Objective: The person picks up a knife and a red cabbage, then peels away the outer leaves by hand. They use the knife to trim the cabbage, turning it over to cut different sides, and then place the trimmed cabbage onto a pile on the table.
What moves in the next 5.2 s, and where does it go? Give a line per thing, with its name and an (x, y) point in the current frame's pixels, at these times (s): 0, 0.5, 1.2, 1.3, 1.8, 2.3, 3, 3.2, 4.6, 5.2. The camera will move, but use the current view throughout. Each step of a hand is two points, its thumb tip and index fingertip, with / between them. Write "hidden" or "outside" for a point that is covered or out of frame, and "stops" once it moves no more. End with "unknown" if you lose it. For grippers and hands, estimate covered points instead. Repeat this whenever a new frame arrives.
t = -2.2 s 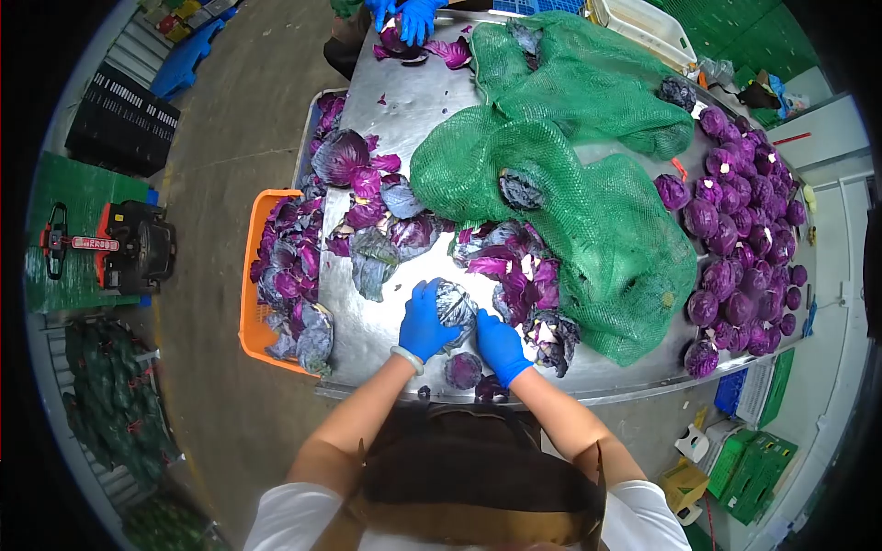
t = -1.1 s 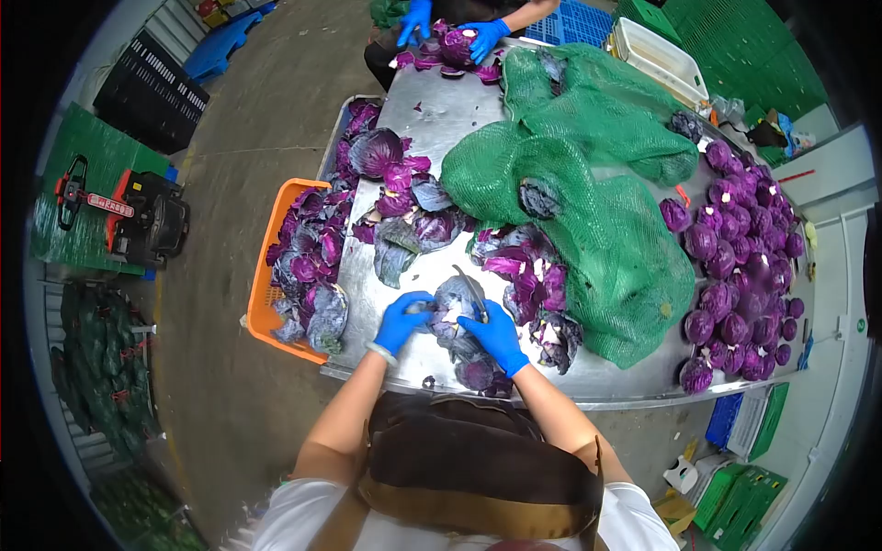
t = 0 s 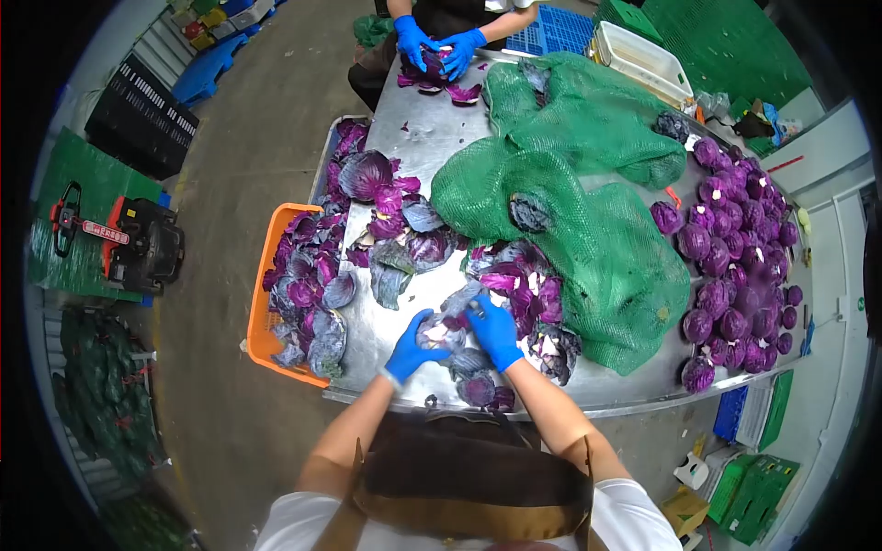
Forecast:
curved knife: hidden (484, 304) (470, 299) (467, 299) (451, 294) (453, 318) (456, 349) (479, 311) (507, 319) (615, 489)
red cabbage: (440, 333) (446, 335) (449, 328) (459, 336) (433, 320) (432, 321) (431, 323) (419, 309) (435, 324) (455, 347)
left hand: (448, 354)/(434, 313) (435, 337)/(421, 312) (465, 346)/(448, 303) (458, 358)/(435, 313) (426, 331)/(413, 295) (402, 317)/(414, 302) (411, 308)/(429, 301) (397, 302)/(409, 295) (410, 313)/(437, 294) (426, 322)/(462, 324)
right hand: (471, 311)/(478, 296) (472, 329)/(472, 327) (460, 317)/(463, 304) (480, 304)/(485, 294) (445, 338)/(457, 300) (443, 342)/(453, 314) (448, 357)/(448, 345) (468, 329)/(472, 314) (511, 347)/(498, 319) (627, 469)/(562, 473)

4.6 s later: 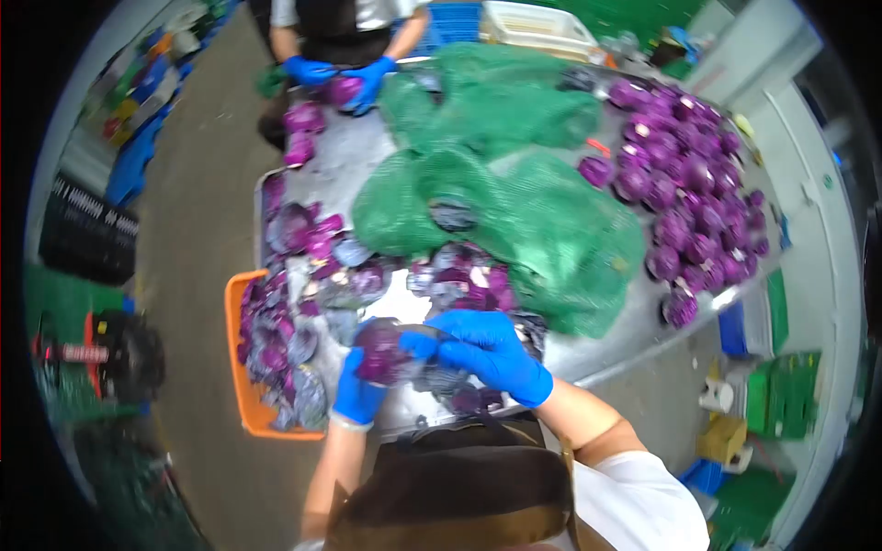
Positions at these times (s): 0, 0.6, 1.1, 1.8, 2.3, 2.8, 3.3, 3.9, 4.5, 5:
curved knife: (425, 332) (574, 478) (566, 481) (552, 481) (424, 333) (426, 326) (428, 311) (488, 284) (446, 317) (400, 304)
red cabbage: (383, 351) (414, 366) (415, 363) (411, 360) (392, 331) (397, 339) (401, 351) (383, 354) (402, 365) (373, 341)
left hand: (355, 349)/(378, 322) (378, 351)/(414, 342) (380, 349)/(415, 339) (377, 349)/(410, 337) (375, 336)/(382, 314) (384, 349)/(380, 323) (419, 381)/(376, 316) (398, 384)/(347, 307) (410, 401)/(380, 315) (350, 363)/(360, 317)
right hand: (437, 358)/(417, 334) (578, 456)/(508, 474) (574, 454)/(500, 475) (562, 453)/(492, 474) (422, 354)/(429, 316) (430, 346)/(436, 326) (435, 346)/(438, 329) (471, 316)/(472, 314) (439, 333)/(442, 321) (401, 347)/(406, 309)

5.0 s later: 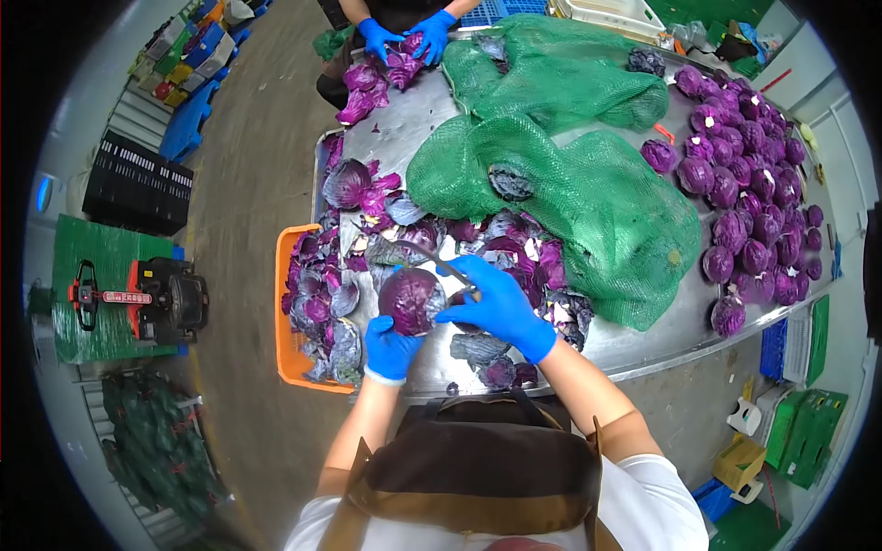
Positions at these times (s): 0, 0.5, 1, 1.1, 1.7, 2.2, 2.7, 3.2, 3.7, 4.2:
curved knife: (444, 266) (457, 273) (469, 257) (466, 264) (424, 331) (594, 321) (756, 215) (578, 198) (494, 262) (452, 309)
red cabbage: (412, 300) (422, 303) (428, 302) (426, 304) (412, 285) (587, 275) (764, 191) hidden hidden hidden
red cabbage: (511, 182) (511, 182) (511, 182) (511, 182) (511, 182) (511, 182) (511, 182) (511, 185) (453, 287) (430, 308)
left hand: (386, 320)/(404, 276) (403, 316)/(419, 284) (409, 313)/(428, 285) (403, 307)/(423, 283) (385, 292)/(417, 274) (563, 304)/(549, 258) (557, 224)/(555, 213) (529, 178)/(522, 160) (458, 318)/(429, 260) (442, 325)/(403, 289)
right hand: (439, 309)/(450, 272) (448, 310)/(457, 293) (459, 298)/(459, 290) (458, 301)/(457, 292) (425, 349)/(415, 323) (604, 288)/(592, 284) (747, 199)/(741, 187) (562, 222)/(556, 205) (473, 291)/(480, 264) (466, 327)/(460, 308)

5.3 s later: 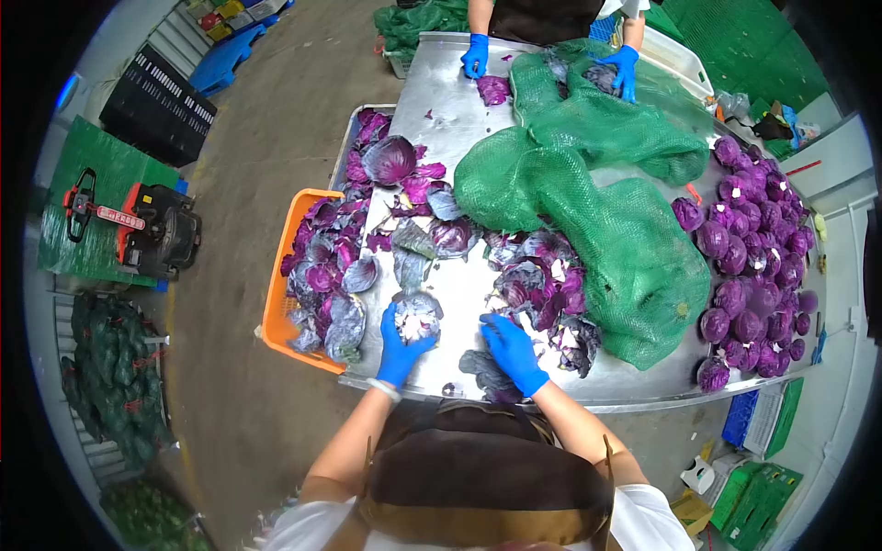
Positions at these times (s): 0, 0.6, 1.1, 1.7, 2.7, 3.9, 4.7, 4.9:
curved knife: hidden (454, 275) (458, 281) (464, 289) hidden (509, 304) (504, 317) (504, 311)
red cabbage: (416, 317) (446, 305) (446, 335) (447, 318) (467, 311) (482, 325) (484, 339) (476, 341)
left hand: (433, 341)/(394, 305) (465, 313)/(429, 289) (448, 363)/(442, 310) (459, 340)/(429, 302) (476, 338)/(445, 294) (457, 339)/(471, 317) (462, 345)/(478, 331) (440, 272)/(443, 258)
right hand: (486, 330)/(486, 317) (462, 295)/(467, 290) (474, 308)/(476, 284) (468, 304)/(474, 291) (484, 292)/(482, 286) (498, 313)/(504, 329) (500, 318)/(501, 339) (500, 317)/(506, 336)

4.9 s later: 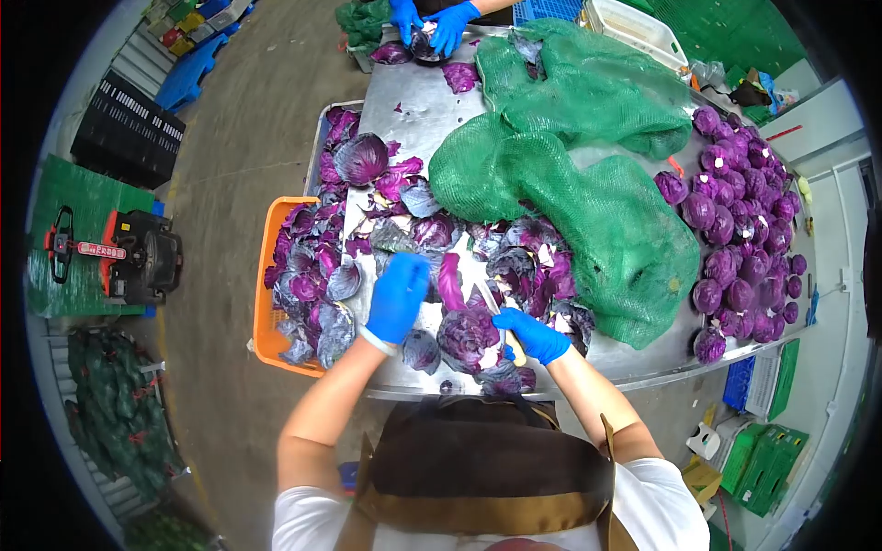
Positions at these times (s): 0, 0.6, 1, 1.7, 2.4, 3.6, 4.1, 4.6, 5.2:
curved knife: (493, 306) (499, 297) (516, 297) (475, 259) (500, 299) (480, 303) (514, 286) (510, 322) (704, 325)
red cabbage: (469, 339) (474, 322) (484, 331) (468, 347) (458, 319) (446, 331) (443, 330) (480, 344) (715, 297)
left hand: (424, 275)/(425, 260) (442, 316)/(441, 308) (419, 295)/(416, 294) (457, 347)/(459, 314) (399, 291)/(434, 285) (437, 328)/(444, 311) (446, 375)/(425, 281) (458, 310)/(453, 282) (524, 387)/(549, 361)
right hand: (490, 313)/(498, 331) (494, 308)/(503, 324) (511, 337)/(487, 301) (471, 281)/(483, 278) (470, 351)/(477, 289) (479, 331)/(483, 317) (499, 311)/(501, 297) (501, 355)/(486, 316) (734, 306)/(720, 297)

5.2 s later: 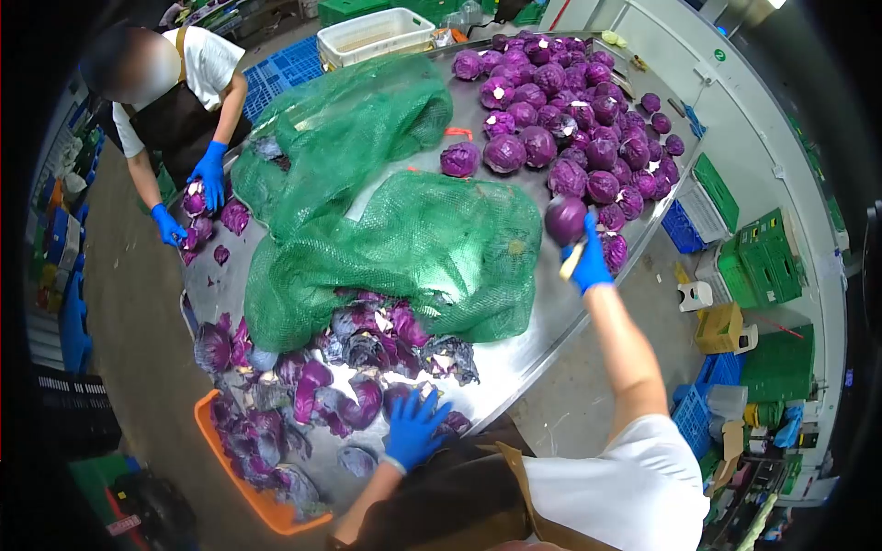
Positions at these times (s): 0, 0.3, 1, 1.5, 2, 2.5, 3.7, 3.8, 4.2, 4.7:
curved knife: (575, 255) (568, 156) (507, 297) (450, 344) (384, 395) (320, 441) outside outside (688, 521) (720, 491)
red cabbage: hidden hidden (492, 305) (393, 341) (343, 461) (340, 471) outside outside (710, 507) (734, 470)
left hand: (447, 437)/(448, 405) (414, 411)/(402, 385) (440, 327)/(447, 310) (414, 362)/(367, 323) (363, 482)/(318, 473) (359, 480)/(319, 488) (654, 549)/outside (672, 544)/outside (731, 503)/(714, 519) (746, 470)/(733, 481)
right hand: (589, 214)/(571, 217) (551, 162)/(540, 149) (515, 322)/(511, 299) (436, 356)/(428, 328) (361, 426)/(331, 432) (352, 457)/(330, 443) outside outside (700, 506)/(687, 512) (726, 477)/(719, 482)

